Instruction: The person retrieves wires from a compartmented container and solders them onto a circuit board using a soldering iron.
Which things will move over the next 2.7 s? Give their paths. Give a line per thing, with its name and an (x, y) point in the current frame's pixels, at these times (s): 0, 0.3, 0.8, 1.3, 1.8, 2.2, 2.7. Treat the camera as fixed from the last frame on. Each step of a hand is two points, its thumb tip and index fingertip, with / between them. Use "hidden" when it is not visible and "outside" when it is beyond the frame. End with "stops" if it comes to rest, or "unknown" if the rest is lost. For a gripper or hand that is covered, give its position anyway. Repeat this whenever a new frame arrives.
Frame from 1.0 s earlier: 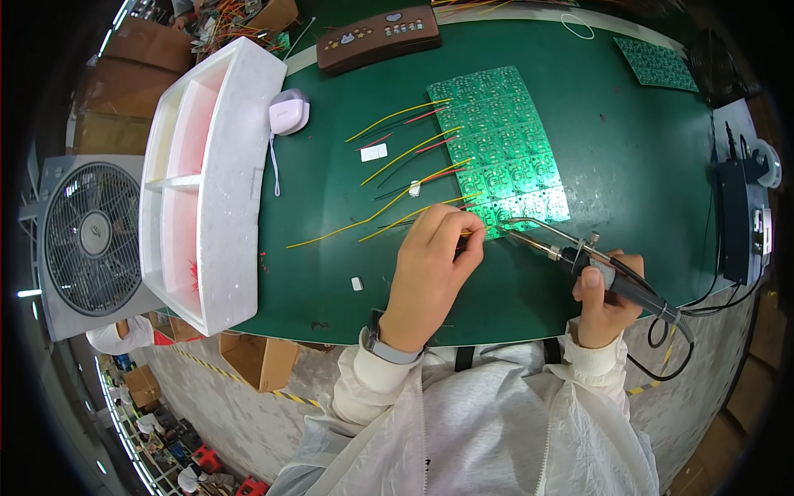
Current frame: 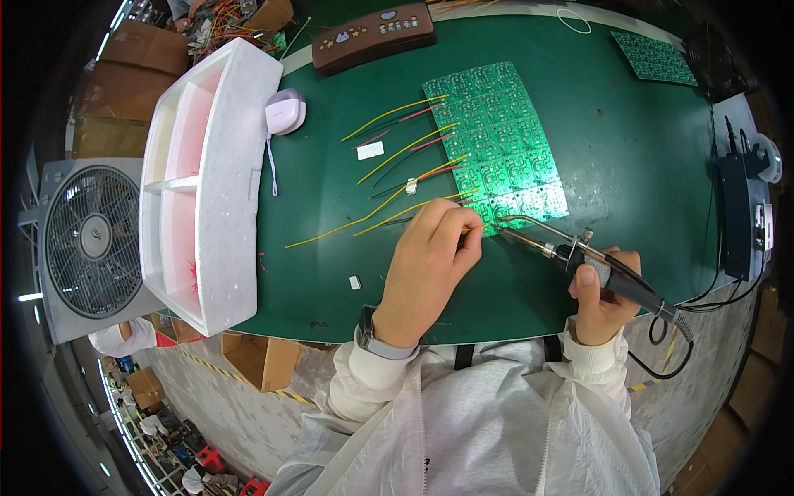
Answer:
soldering iron with solder feeder: (589, 264) (589, 263) (588, 263) (585, 277) (580, 283) (576, 292) (578, 292)
right hand: (576, 268)/(595, 265) (576, 266)/(596, 265) (576, 270)/(594, 264) (569, 284)/(589, 261) (564, 289)/(587, 265) (556, 296)/(582, 272) (556, 295)/(584, 273)

